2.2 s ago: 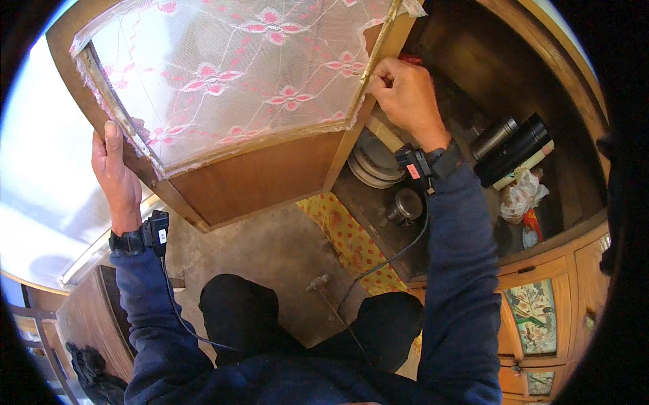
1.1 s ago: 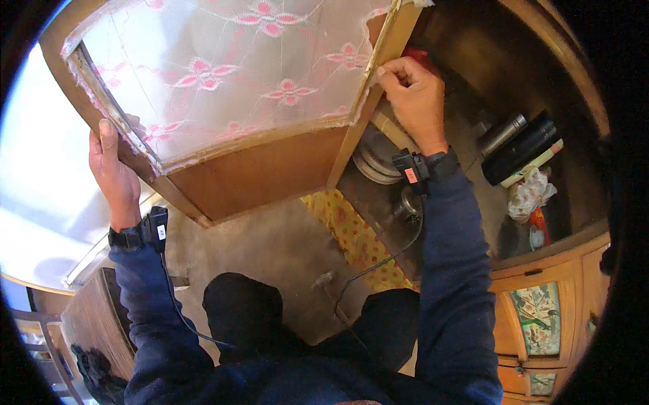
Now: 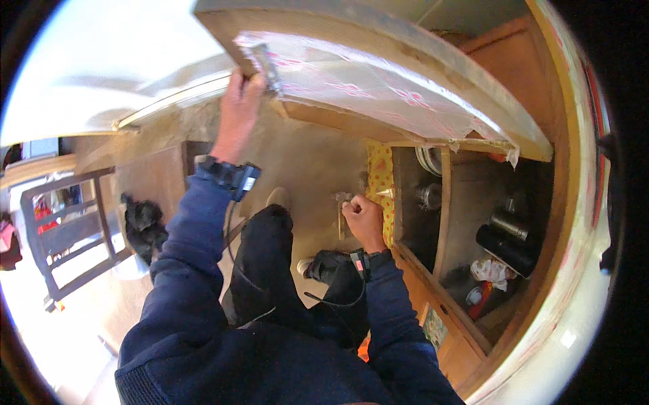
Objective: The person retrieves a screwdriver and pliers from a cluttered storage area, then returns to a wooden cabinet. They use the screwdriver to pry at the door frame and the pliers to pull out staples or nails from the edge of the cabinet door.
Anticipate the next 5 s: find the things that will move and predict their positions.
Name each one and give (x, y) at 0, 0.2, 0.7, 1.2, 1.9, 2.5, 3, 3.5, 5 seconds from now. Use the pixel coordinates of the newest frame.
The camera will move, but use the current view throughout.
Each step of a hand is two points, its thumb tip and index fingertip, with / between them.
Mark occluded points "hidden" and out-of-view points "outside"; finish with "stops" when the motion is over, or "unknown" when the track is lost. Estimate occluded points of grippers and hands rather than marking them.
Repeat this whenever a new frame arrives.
left hand: (262, 79)/(258, 68) (282, 141)/(274, 135) (236, 334)/(234, 334) (247, 386)/(248, 386) (185, 384)/(191, 384) (165, 380)/(167, 379) (135, 380)/(136, 378) (122, 368)/(122, 367) (88, 350)/(89, 349)
right hand: (345, 204)/(353, 212) (342, 230)/(350, 232) (336, 275)/(358, 277) (351, 335)/(362, 327) (204, 337)/(208, 331) (55, 365)/(54, 364) unknown

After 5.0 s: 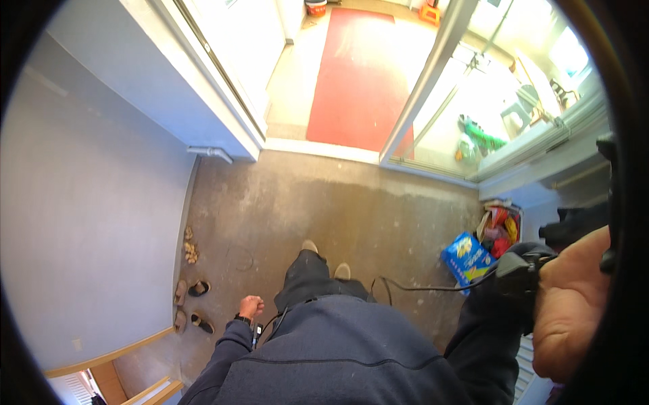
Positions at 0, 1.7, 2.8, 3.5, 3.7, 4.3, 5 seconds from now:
left hand: (259, 299)/(260, 300) (321, 35)/(321, 38) outside outside outside stops
right hand: (567, 198)/(588, 150) (400, 65)/(401, 69) (418, 14)/(420, 16) outside outside outside outside

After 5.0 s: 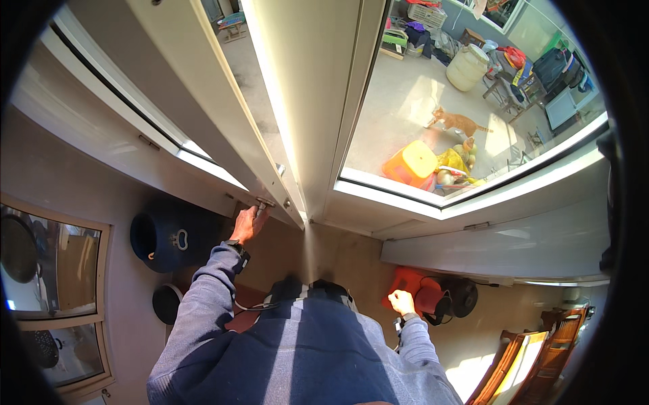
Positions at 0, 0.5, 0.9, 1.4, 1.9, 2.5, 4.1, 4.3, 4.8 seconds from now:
white door with glass pane: (203, 152) (178, 227) (174, 244) (158, 251) (169, 248) hidden hidden hidden hidden
left hand: (268, 212)/(260, 217) (201, 271)/(202, 268) (173, 276)/(175, 275) (168, 199)/(169, 200) (195, 136)/(197, 138) (232, 89)/(233, 90) (283, 66)/(284, 67) (291, 72)/(291, 72) (347, 25)/(346, 26)
right hand: (390, 296)/(392, 298) (361, 268)/(366, 266) (309, 233)/(313, 233) (275, 184)/(278, 184) (314, 175)/(317, 178) (335, 151)/(338, 156) (382, 132)/(383, 138) (391, 130)/(392, 134) (388, 124)/(386, 131)

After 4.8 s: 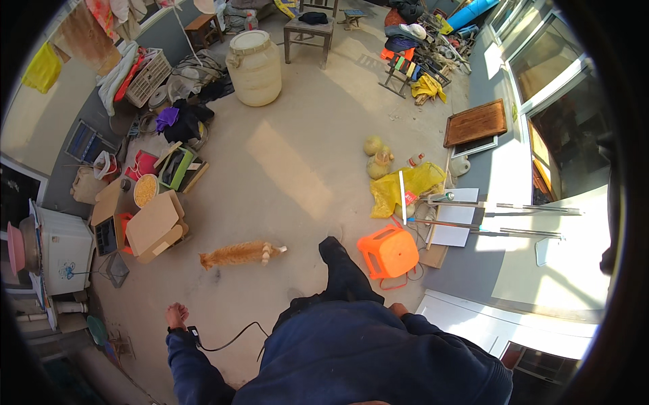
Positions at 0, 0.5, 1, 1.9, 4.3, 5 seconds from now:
left hand: (175, 302)/(178, 304) (274, 200)/(275, 206) (265, 125)/(266, 128) (318, 35)/(319, 37) outside outside
right hand: (383, 313)/(386, 313) (405, 211)/(407, 213) (390, 180)/(392, 186) (406, 68)/(406, 71) (410, 18)/(410, 19) outside/(386, 1)

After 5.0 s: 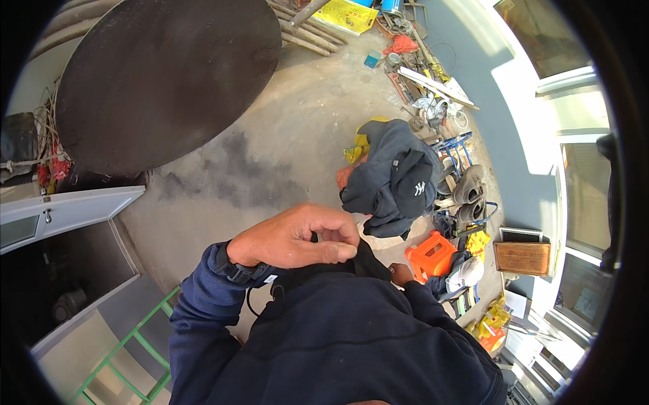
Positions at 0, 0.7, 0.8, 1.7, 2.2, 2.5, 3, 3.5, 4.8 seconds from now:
yellow-handled pliers: hidden hidden hidden hidden hidden hidden hidden (416, 101) (398, 68)
left hand: (352, 256)/(351, 255) (252, 143)/(250, 145) (242, 141)/(241, 145) (333, 38)/(331, 42) (379, 35)/(375, 39) (413, 39)/(411, 43) (393, 70)/(392, 74) (396, 69)/(397, 73) (401, 67)/(399, 75)
right hand: (391, 271)/(390, 271) (353, 236)/(358, 242) (350, 225)/(357, 228) (360, 135)/(358, 139) (394, 115)/(392, 118) (423, 102)/(422, 104) (412, 97)/(410, 99) (422, 103)/(420, 108) (409, 75)/(407, 75)

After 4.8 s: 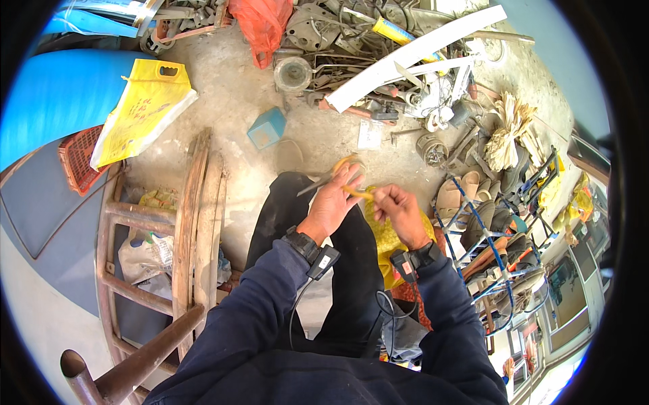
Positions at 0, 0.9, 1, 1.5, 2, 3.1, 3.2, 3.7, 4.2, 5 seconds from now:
yellow-handled pliers: (340, 179) (326, 191) (326, 191) (324, 188) (320, 187) (324, 191) (325, 190) (329, 191) stops
wide white plastic strip: (412, 53) (412, 53) (412, 53) (415, 45) (399, 20) stops
narrow white plastic strip: (431, 67) (431, 67) (431, 67) (431, 67) (431, 67) (401, 83) (405, 85) (403, 85) (402, 83) (394, 63)
left hand: (342, 172)/(352, 166) (328, 174)/(331, 178) (329, 175)/(333, 177) (331, 172)/(335, 174) (325, 168)/(332, 167) (326, 169)/(332, 170) (328, 169)/(333, 170) (333, 170)/(337, 172) stops
right hand: (378, 194)/(374, 199) (373, 161)/(369, 160) (373, 131)/(369, 131) (343, 88)/(339, 92) (312, 45)/(305, 49) (351, 108)/(346, 111) (359, 117)/(355, 121) (364, 120)/(362, 128) (364, 121)/(363, 128) (367, 137)/(364, 134)

